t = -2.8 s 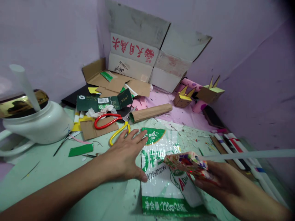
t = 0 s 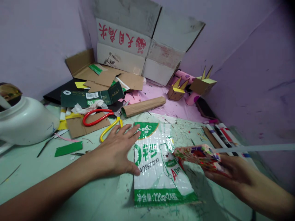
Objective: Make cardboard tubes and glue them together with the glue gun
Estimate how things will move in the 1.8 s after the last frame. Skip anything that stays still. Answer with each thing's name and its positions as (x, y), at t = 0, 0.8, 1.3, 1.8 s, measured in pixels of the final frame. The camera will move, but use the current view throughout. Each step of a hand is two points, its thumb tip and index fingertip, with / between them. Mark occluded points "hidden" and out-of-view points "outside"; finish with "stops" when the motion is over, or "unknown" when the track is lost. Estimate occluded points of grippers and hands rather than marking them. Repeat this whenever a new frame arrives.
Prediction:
right hand: (201, 169)/(190, 163) (206, 171)/(204, 171) (205, 170)/(199, 165) (205, 168)/(200, 166)

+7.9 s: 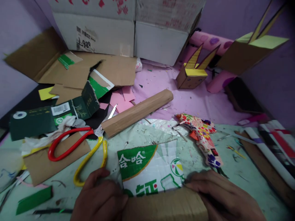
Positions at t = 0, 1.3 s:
green and white printed cardboard sheet: (156, 187) (159, 207)
right hand: (199, 190)/(188, 190) (206, 213)/(189, 213)

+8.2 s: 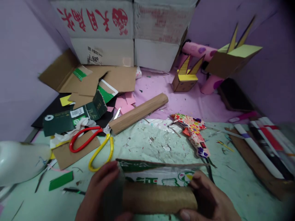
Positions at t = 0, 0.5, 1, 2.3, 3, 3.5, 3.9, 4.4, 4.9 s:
green and white printed cardboard sheet: (159, 189) (162, 190) (161, 191) (163, 161) (166, 162) (177, 177) (175, 181) (164, 177) (208, 160)
left hand: (128, 208)/(122, 177) (147, 209)/(144, 187) (148, 198)/(141, 185) (165, 187)/(150, 159) (156, 176)/(147, 154) (158, 186)/(149, 158) (171, 214)/(144, 170) (163, 208)/(142, 168) (117, 212)/(142, 167)
right hand: (181, 212)/(178, 176) (182, 212)/(184, 192) (181, 210)/(179, 189) (177, 168)/(178, 158) (275, 192)/(190, 170) outside/(210, 195) (210, 200)/(217, 203) outside/(235, 183) (227, 200)/(213, 171)

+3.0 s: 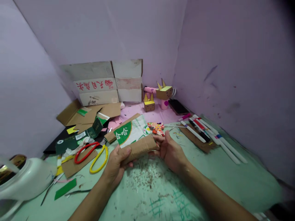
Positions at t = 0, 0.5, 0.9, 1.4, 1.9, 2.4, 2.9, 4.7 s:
green and white printed cardboard sheet: (136, 139) (138, 140) (139, 145) (135, 145) (154, 133) (148, 142) (141, 152) (143, 152)
left hand: (133, 148)/(130, 145) (132, 150)/(130, 145) (137, 155)/(127, 149) (134, 156)/(125, 146) (112, 146)/(124, 143) (119, 157)/(124, 153) (123, 163)/(127, 159) unknown
right hand: (164, 130)/(148, 141) (161, 141)/(151, 142) (158, 150)/(159, 149) (169, 142)/(158, 134) (161, 145)/(160, 140) (156, 149)/(155, 145) (151, 155)/(155, 147) (145, 158)/(150, 146)

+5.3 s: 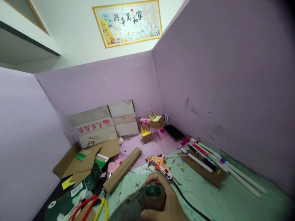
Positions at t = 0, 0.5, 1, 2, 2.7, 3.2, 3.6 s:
green and white printed cardboard sheet: (141, 203) (142, 187) (139, 193) (142, 198) (143, 199) (140, 199) (141, 202)
right hand: (143, 214)/(145, 188) (147, 179)/(146, 174) (145, 186)/(145, 180) (147, 193)/(151, 188) (145, 195)/(148, 187) (149, 191)/(149, 183) (150, 193)/(154, 189)

